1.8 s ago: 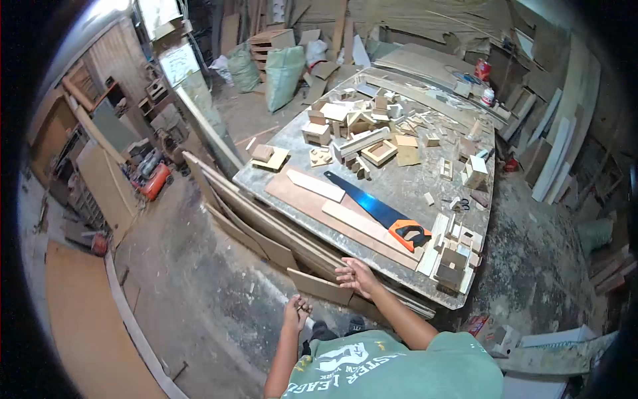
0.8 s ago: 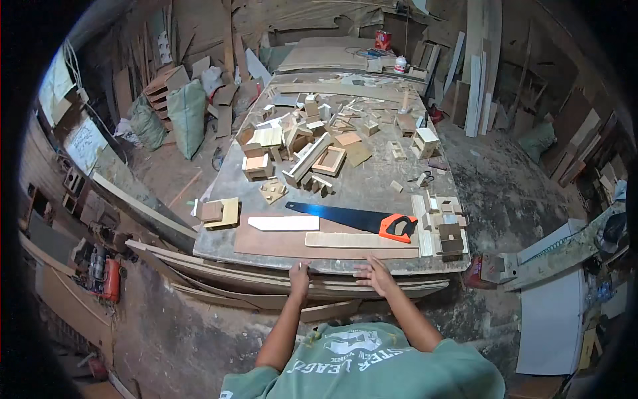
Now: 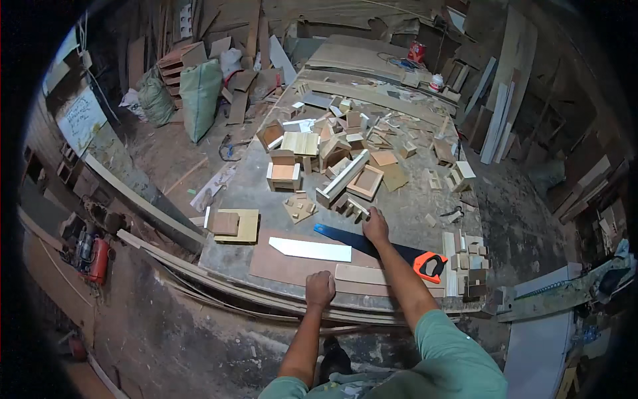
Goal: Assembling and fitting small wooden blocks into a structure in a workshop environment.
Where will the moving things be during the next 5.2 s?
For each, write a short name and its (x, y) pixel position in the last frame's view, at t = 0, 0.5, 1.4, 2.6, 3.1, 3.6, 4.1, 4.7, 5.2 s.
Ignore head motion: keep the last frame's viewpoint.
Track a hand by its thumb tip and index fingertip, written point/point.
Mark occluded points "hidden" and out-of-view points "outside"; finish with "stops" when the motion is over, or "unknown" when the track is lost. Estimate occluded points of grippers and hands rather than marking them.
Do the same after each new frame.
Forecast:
stepped wooden block assembly: (351, 207) (364, 211) (393, 287) (448, 333) (439, 314) (430, 289) (425, 222) (415, 226) (425, 225)
left hand: (332, 277)/(330, 278) (333, 276)/(330, 277) (333, 274)/(329, 275) (405, 344)/(389, 332) (448, 335)/(444, 326) (434, 307)/(431, 301) (420, 229)/(410, 233) (413, 217)/(403, 219) (458, 222)/(450, 210)
right hand: (368, 221)/(370, 212) (381, 219)/(383, 216) (410, 297)/(413, 292) (459, 337)/(458, 335) (452, 321)/(449, 318) (456, 313)/(452, 302) (494, 270)/(496, 267) (515, 258)/(514, 253) (511, 245)/(507, 241)

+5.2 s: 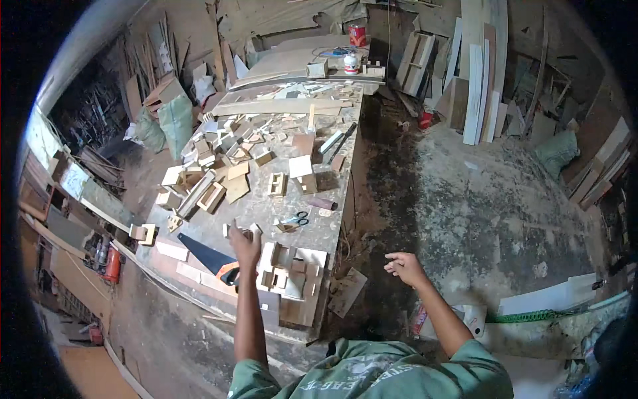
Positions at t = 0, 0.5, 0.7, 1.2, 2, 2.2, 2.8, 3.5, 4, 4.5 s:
handful of small wooden blocks: hidden hidden hidden hidden hidden hidden hidden (302, 96) (302, 97) (330, 109)
left hand: (256, 233)/(233, 221) (350, 222)/(344, 217) (351, 197)/(348, 196) (355, 140)/(360, 143) (331, 106)/(333, 109) (328, 105)/(329, 109) (326, 115)/(326, 118) (326, 119)/(325, 123) (327, 119)/(326, 123) (329, 115)/(328, 116)
right hand: (391, 264)/(387, 257) (376, 230)/(369, 215) (375, 212)/(370, 200) (384, 147)/(379, 137) (348, 104)/(342, 95) (327, 101)/(323, 96) (319, 100)/(316, 98) (306, 97)/(306, 95) (303, 102)/(303, 100) (333, 108)/(328, 108)

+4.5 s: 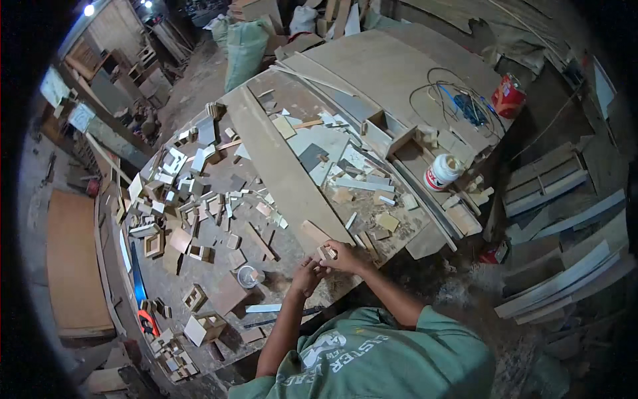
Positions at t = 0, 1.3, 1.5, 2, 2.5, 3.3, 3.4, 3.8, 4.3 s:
handful of small wooden blocks: (326, 252) (318, 281) (321, 280) (332, 257) (347, 260) (331, 271) (327, 270) (320, 276) (292, 312)
left hand: (316, 259)/(320, 253) (310, 275)/(311, 277) (316, 274)/(317, 273) (325, 255)/(331, 257) (338, 256)/(345, 258) (319, 257)/(329, 257) (311, 254)/(328, 253) (288, 263)/(323, 253) (276, 308)/(288, 297)
right hand: (322, 263)/(325, 246) (365, 172)/(368, 165) (360, 170)/(360, 165) (340, 247)/(342, 245) (357, 263)/(357, 262) (380, 235)/(382, 228) (380, 235)/(381, 227) (357, 243)/(346, 240) (293, 295)/(285, 294)

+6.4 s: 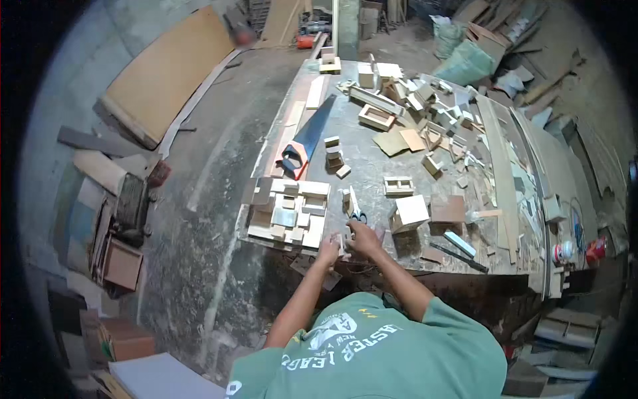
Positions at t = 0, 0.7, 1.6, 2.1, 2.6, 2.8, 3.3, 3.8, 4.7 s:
handful of small wooden blocks: (341, 244) (341, 233) (341, 226) (341, 224) (342, 227) (341, 227) (343, 226) (339, 225) (328, 218)
left hand: (339, 242)/(341, 233) (335, 228)/(335, 222) (336, 228)/(335, 220) (339, 231)/(336, 224) (340, 232)/(337, 224) (339, 231)/(337, 223) (340, 230)/(341, 219) (335, 228)/(335, 217) (339, 225)/(330, 208)
right hand: (349, 239)/(352, 224) (348, 233)/(353, 215) (344, 234)/(342, 218) (349, 232)/(349, 215) (350, 237)/(348, 219) (351, 238)/(348, 220) (351, 236)/(350, 226) (348, 232)/(345, 224) (341, 227)/(339, 213)

